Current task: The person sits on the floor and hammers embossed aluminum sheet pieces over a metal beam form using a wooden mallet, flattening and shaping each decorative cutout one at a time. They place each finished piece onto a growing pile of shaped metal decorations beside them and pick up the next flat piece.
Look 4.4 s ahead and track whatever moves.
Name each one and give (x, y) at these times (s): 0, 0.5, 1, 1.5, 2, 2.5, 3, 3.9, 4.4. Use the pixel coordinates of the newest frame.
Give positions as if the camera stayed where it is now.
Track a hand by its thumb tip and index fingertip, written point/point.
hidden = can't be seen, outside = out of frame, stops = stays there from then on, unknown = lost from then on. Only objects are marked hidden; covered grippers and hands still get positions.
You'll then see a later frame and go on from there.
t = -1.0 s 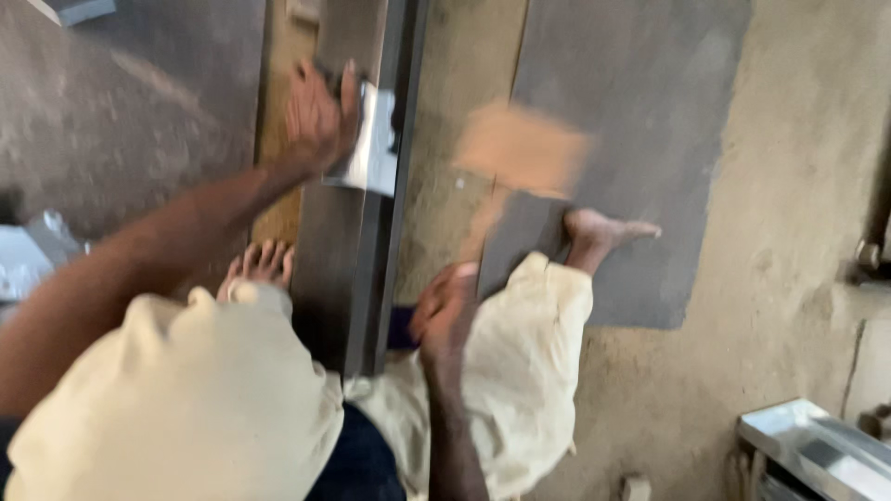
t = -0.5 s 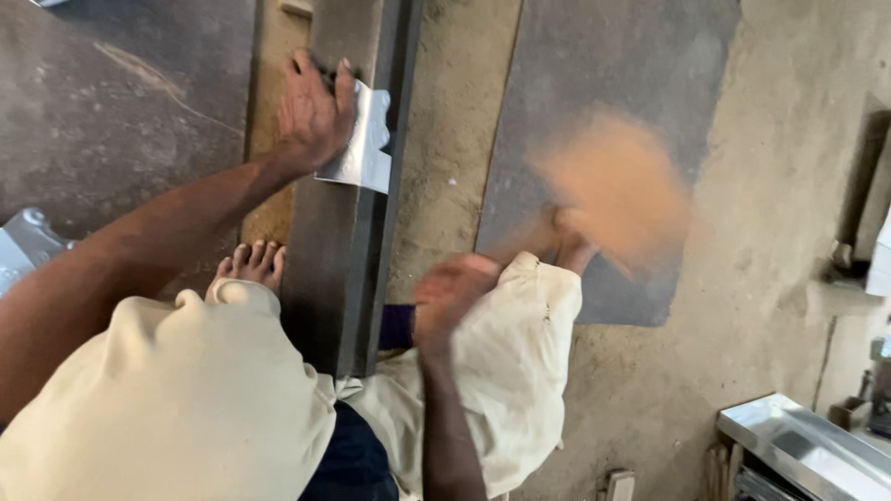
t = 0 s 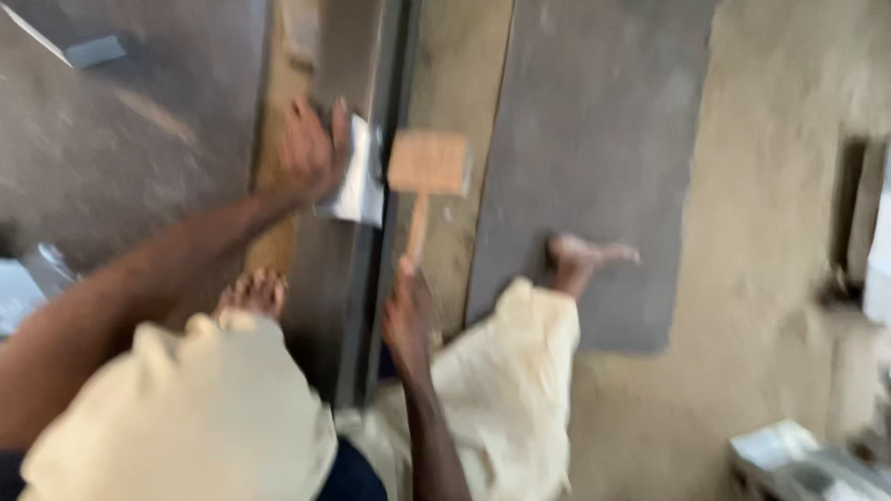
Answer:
wooden mallet: (429, 163) (471, 229) (520, 230) (515, 189) (465, 184) (442, 245) (440, 245) (429, 278) (431, 288)
bent embossed aluminum piece: (356, 173) (360, 171) (354, 167) (355, 167) (356, 156) (205, 127) outside stops
left hand: (336, 95)/(328, 65) (356, 221)/(408, 208) (359, 162)/(343, 174) (353, 167)/(343, 168) (356, 170)/(349, 159) (163, 146)/(161, 105) (36, 100)/outside outside (25, 295)/outside
right hand: (410, 268)/(399, 299) (430, 311)/(418, 339) (476, 325)/(448, 345) (465, 296)/(428, 309) (426, 271)/(405, 297) (403, 310)/(397, 334) (399, 309)/(393, 336) (430, 356)/(429, 376) (422, 338)/(426, 332)

